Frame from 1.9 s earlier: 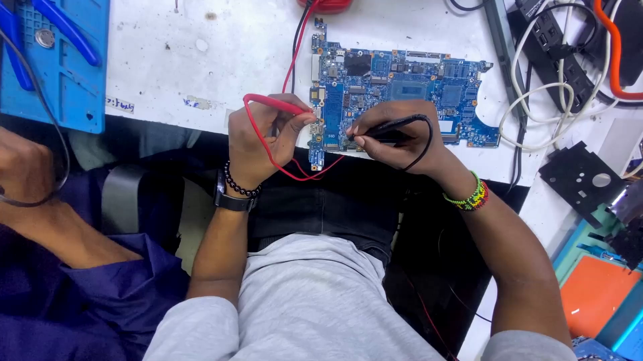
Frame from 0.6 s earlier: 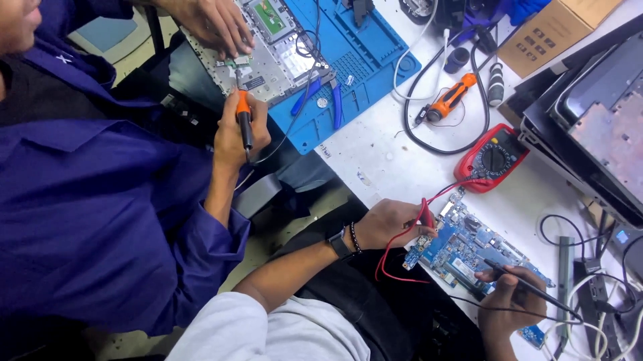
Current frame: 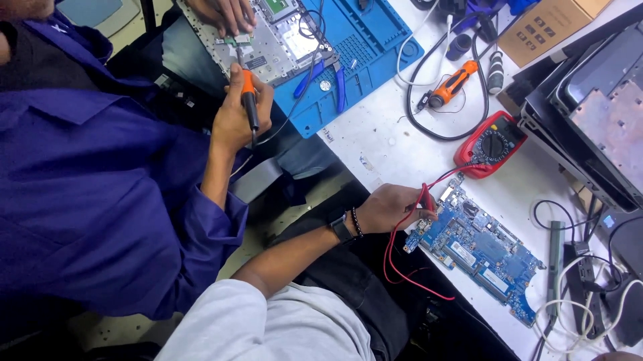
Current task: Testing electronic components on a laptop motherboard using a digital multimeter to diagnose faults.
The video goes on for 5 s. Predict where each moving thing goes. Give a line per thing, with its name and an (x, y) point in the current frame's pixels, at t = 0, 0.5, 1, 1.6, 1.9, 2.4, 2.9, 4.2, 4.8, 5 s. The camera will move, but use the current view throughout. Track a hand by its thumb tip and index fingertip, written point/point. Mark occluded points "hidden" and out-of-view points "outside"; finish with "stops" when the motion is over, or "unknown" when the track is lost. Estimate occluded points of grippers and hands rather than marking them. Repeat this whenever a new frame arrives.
red multimeter probe: (429, 201) (425, 203) (421, 204) (414, 200) (421, 206) stops
black multimeter probe: (541, 307) (570, 346) (481, 288) (493, 261) (492, 266) (487, 259) (487, 258) (486, 261) (476, 261) (474, 262)

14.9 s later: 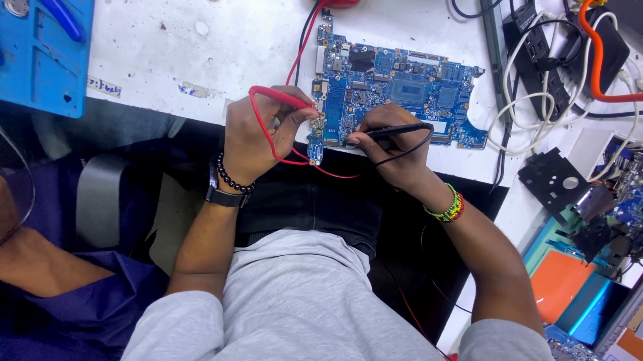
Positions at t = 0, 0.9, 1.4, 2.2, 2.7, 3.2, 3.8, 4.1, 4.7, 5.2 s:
black multimeter probe: (389, 130) (396, 125) (503, 93) (500, 66) (509, 49) (523, 49) (514, 51) stops
right hand: (350, 133)/(359, 131) (353, 129)/(361, 128) (458, 88)/(470, 76) (463, 62)/(465, 58) (475, 48)/(478, 47) (484, 45)/(486, 48) (473, 46)/(478, 49) stops

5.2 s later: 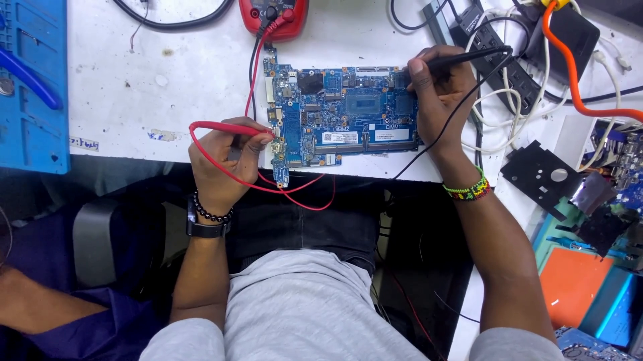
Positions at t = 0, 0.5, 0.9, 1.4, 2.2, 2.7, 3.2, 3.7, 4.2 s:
black multimeter probe: (454, 59) (451, 100) (443, 80) (375, 71) (366, 81) stops
right hand: (415, 60)/(420, 61) (409, 85)/(419, 88) (400, 84)/(403, 82) (337, 80)/(343, 79) (330, 83)/(337, 82) (328, 84)/(335, 83) stops

